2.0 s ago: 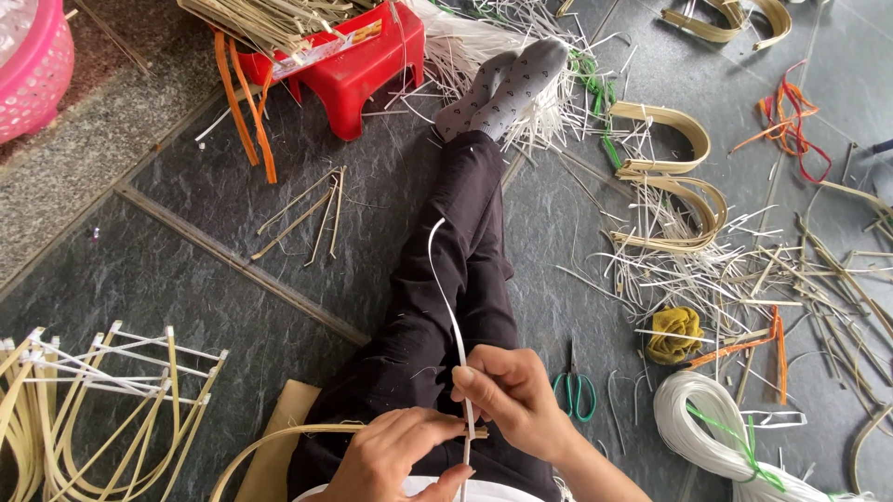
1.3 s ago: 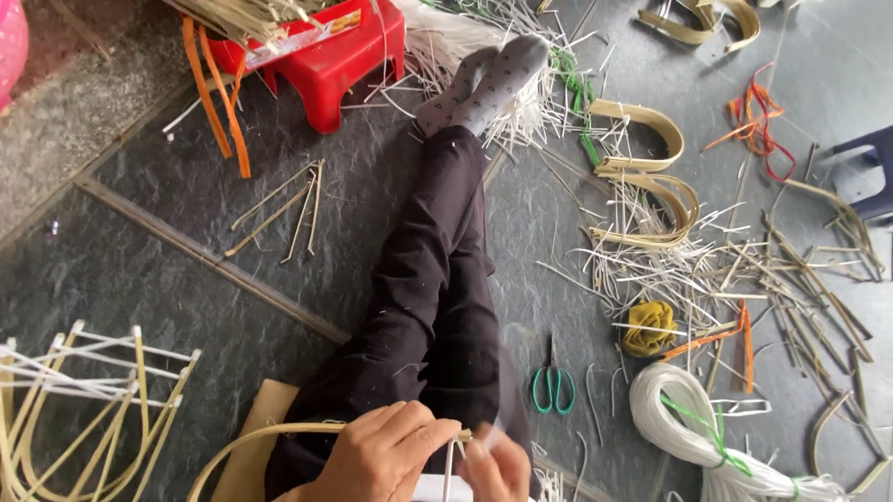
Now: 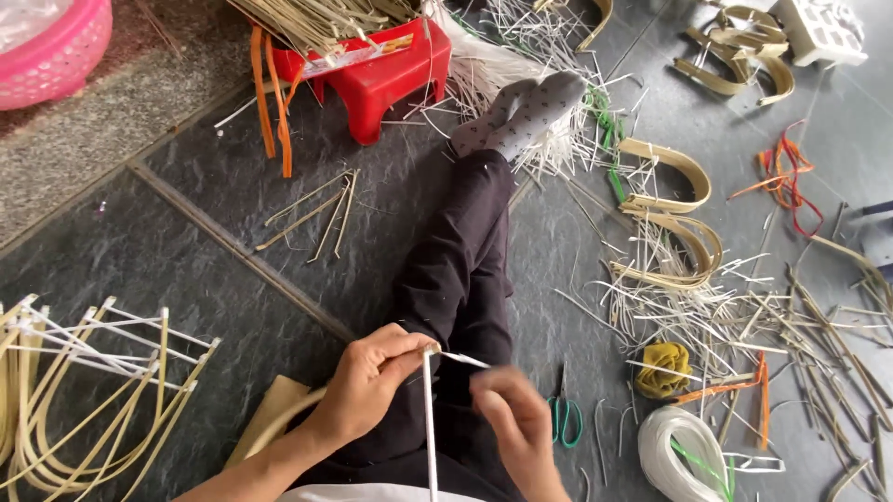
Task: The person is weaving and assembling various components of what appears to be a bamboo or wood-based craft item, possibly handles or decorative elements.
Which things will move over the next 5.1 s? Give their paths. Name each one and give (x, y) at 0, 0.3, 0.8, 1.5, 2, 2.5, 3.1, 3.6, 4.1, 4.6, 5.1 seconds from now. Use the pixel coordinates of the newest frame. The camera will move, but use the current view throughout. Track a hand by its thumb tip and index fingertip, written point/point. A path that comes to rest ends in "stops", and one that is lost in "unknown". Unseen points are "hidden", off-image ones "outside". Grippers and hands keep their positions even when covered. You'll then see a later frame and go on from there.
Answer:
single bent bamboo frame with white crossbar: (293, 414) (301, 432) (302, 457) (294, 453) (295, 448) (295, 444) (292, 432) (292, 437) (444, 426) (420, 436) (442, 469)
white plastic binding strip: (463, 360) (448, 385) (454, 405) (450, 398) (450, 394) (455, 404) (453, 386) (456, 407) (457, 392) (436, 376) (445, 423)
left hand: (423, 354)/(437, 349) (433, 376)/(447, 369) (444, 438)/(463, 427) (432, 403)/(450, 389) (434, 403)/(453, 386) (428, 382)/(444, 371) (432, 384)/(448, 371) (446, 401)/(461, 395) (444, 397)/(462, 389) (444, 407)/(466, 395) (443, 446)/(466, 437)
right hand: (480, 386)/(473, 388) (461, 405)/(447, 389) (462, 368)/(460, 391) (452, 412)/(454, 401) (455, 402)/(453, 396) (479, 433)/(476, 430) (464, 387)/(478, 390) (455, 401)/(457, 385) (460, 394)/(454, 375) (471, 418)/(478, 433) (486, 386)/(472, 380)

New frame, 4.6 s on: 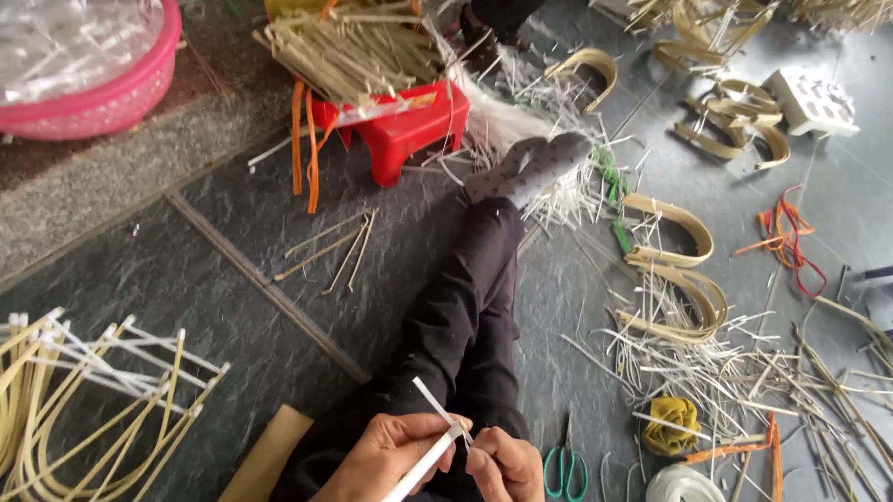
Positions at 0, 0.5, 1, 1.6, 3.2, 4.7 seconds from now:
single bent bamboo frame with white crossbar: (421, 469) outside outside (457, 463) (512, 252) hidden
white plastic binding strip: (440, 409) (447, 457) (434, 487) (456, 359) (546, 374) hidden
green-handled scissors: (565, 464) (565, 464) (565, 464) hidden (520, 465) hidden
bunch of bent bamboo frames: (116, 411) (116, 411) (116, 411) (116, 411) (116, 411) (35, 448)
left hand: (446, 440)/(468, 429) (444, 481)/(467, 472) outside (420, 363)/(439, 343) (496, 371)/(502, 365) (131, 457)/outside
right hand: (472, 453)/(479, 470) (489, 419)/(475, 414) (423, 468)/(419, 453) (464, 370)/(461, 372) (511, 501)/(480, 456) unknown

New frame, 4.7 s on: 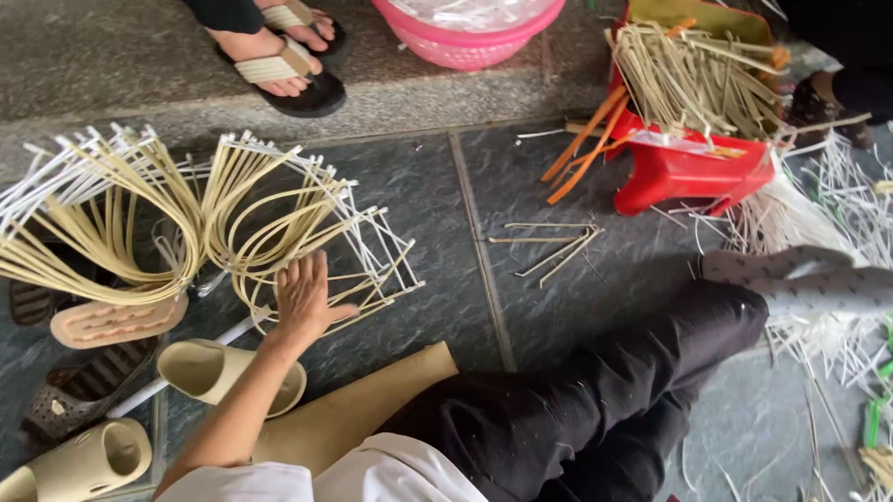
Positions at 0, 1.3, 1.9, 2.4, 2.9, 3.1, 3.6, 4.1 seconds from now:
bunch of bent bamboo frames: (328, 268) (359, 293) (454, 377) (477, 363) (493, 352) (502, 347) (505, 346) (491, 351)
left hand: (356, 314)/(317, 251) (402, 316)/(405, 289) (475, 277)/(498, 293) (449, 424)/(471, 374) (456, 354)/(468, 307) (462, 382)/(485, 326) (466, 365)/(469, 312) (459, 372)/(474, 356)

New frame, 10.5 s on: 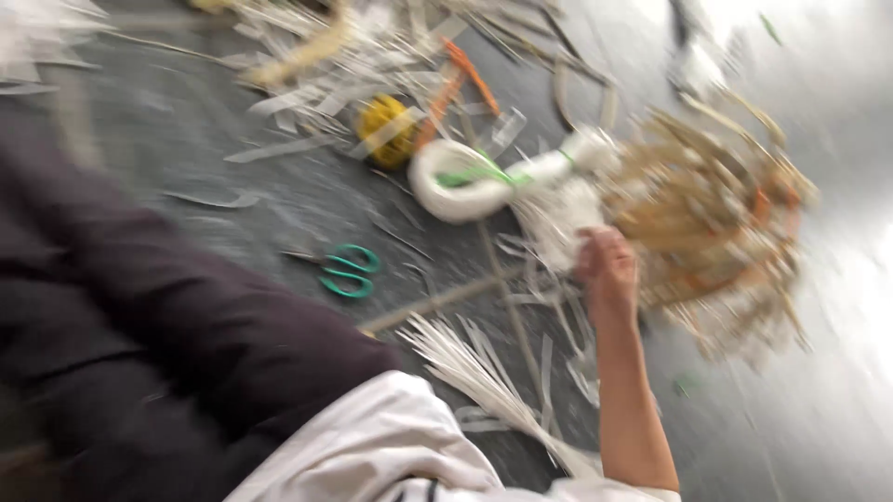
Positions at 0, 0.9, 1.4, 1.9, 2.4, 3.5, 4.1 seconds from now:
right hand: (604, 243)/(592, 246) outside outside outside outside outside outside

